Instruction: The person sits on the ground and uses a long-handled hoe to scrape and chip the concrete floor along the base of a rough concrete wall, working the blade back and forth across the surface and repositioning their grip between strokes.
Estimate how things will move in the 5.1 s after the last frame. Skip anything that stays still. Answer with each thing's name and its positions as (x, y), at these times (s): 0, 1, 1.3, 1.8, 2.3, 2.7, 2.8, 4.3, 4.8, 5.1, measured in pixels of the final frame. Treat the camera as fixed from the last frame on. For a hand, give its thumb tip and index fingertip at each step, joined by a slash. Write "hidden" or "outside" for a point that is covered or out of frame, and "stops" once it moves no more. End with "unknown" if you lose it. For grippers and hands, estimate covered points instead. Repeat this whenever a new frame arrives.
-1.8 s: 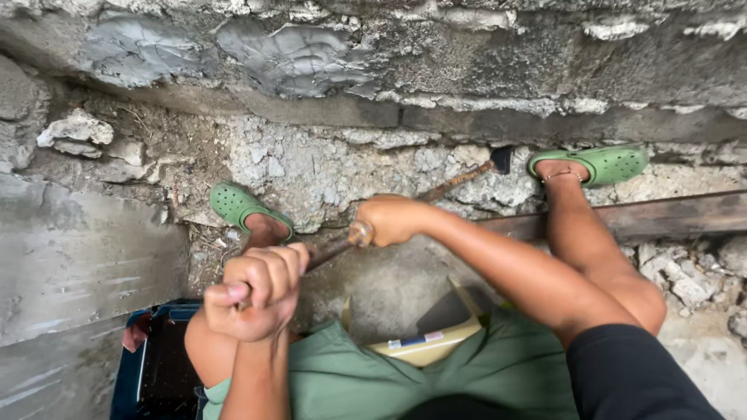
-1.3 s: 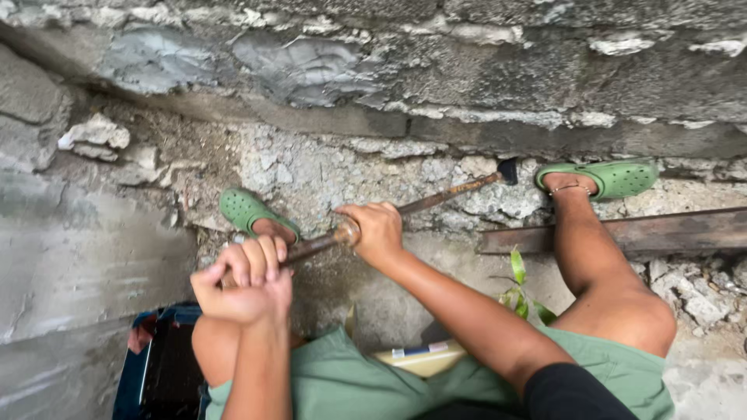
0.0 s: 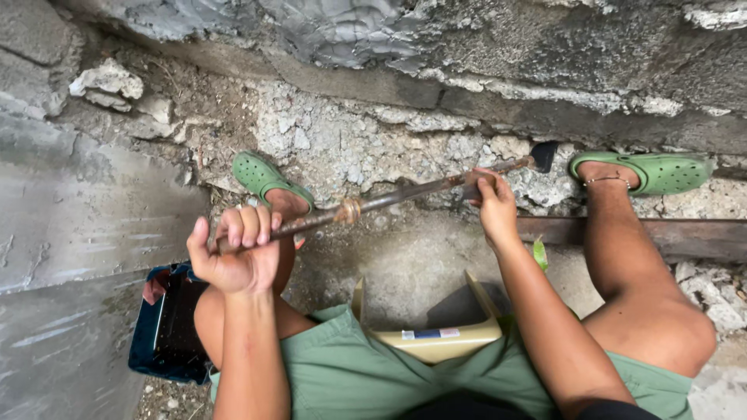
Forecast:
small dark piece of sandpaper: (473, 187) (395, 193) (401, 186) (405, 187) (407, 186) (390, 193) (404, 186) hidden hidden hidden
left hand: (196, 221)/(234, 248) (204, 232)/(241, 261) (206, 230)/(242, 258) (209, 227)/(241, 257) (211, 223)/(238, 249) (208, 224)/(237, 250) (209, 223)/(237, 248) (211, 220)/(240, 243) stops
right hand: (481, 175)/(479, 162) (377, 222)/(371, 197) (378, 214)/(370, 195) (376, 217)/(371, 196) (376, 216)/(369, 195) (375, 215)/(370, 195) (371, 216)/(364, 198) (383, 212)/(379, 193) (376, 225)/(368, 198) (373, 225)/(368, 197)

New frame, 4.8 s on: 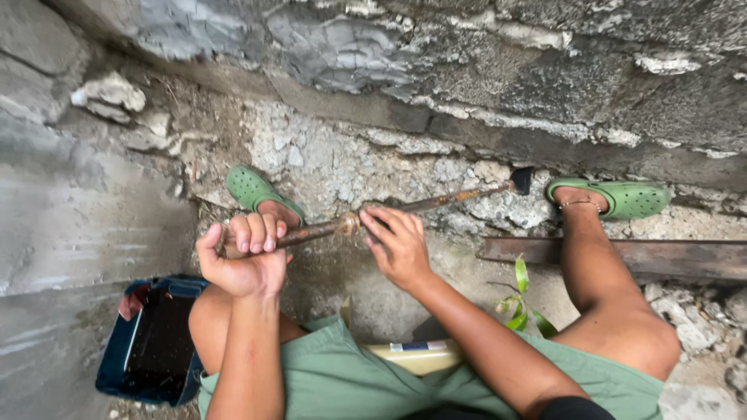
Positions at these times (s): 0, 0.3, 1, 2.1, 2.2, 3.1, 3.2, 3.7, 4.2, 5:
left hand: (212, 228)/(239, 252) (214, 225)/(241, 249) (216, 226)/(241, 249) (212, 226)/(238, 249) (219, 229)/(244, 252) (268, 241)/(294, 258) (283, 245)/(308, 264) (225, 233)/(247, 255) (227, 237)/(247, 261) (217, 231)/(240, 254)
right hand: (368, 239)/(361, 212) (365, 238)/(361, 212) (369, 233)/(361, 211) (367, 235)/(358, 213) (371, 231)/(361, 212) (406, 207)/(396, 191) (426, 222)/(416, 203) (383, 232)/(375, 210) (374, 235)/(366, 214) (382, 237)/(371, 216)

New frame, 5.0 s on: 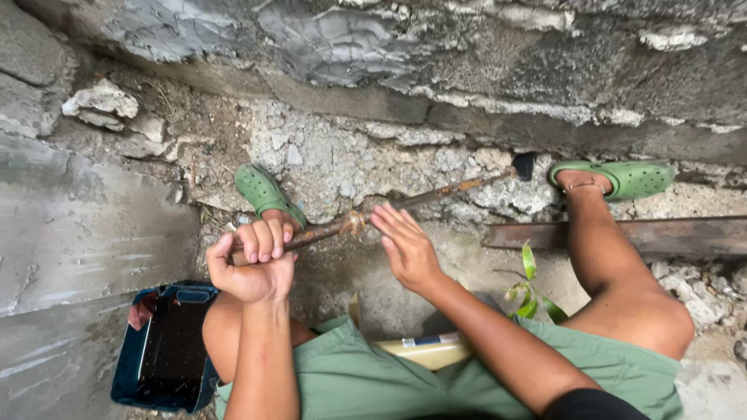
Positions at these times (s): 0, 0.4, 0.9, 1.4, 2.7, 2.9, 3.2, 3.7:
right hand: (387, 231)/(375, 211) (374, 237)/(365, 214) (371, 229)/(361, 208) (373, 228)/(364, 209) (373, 231)/(363, 209) (373, 234)/(364, 211) (371, 228)/(362, 206) (369, 239)/(361, 215)

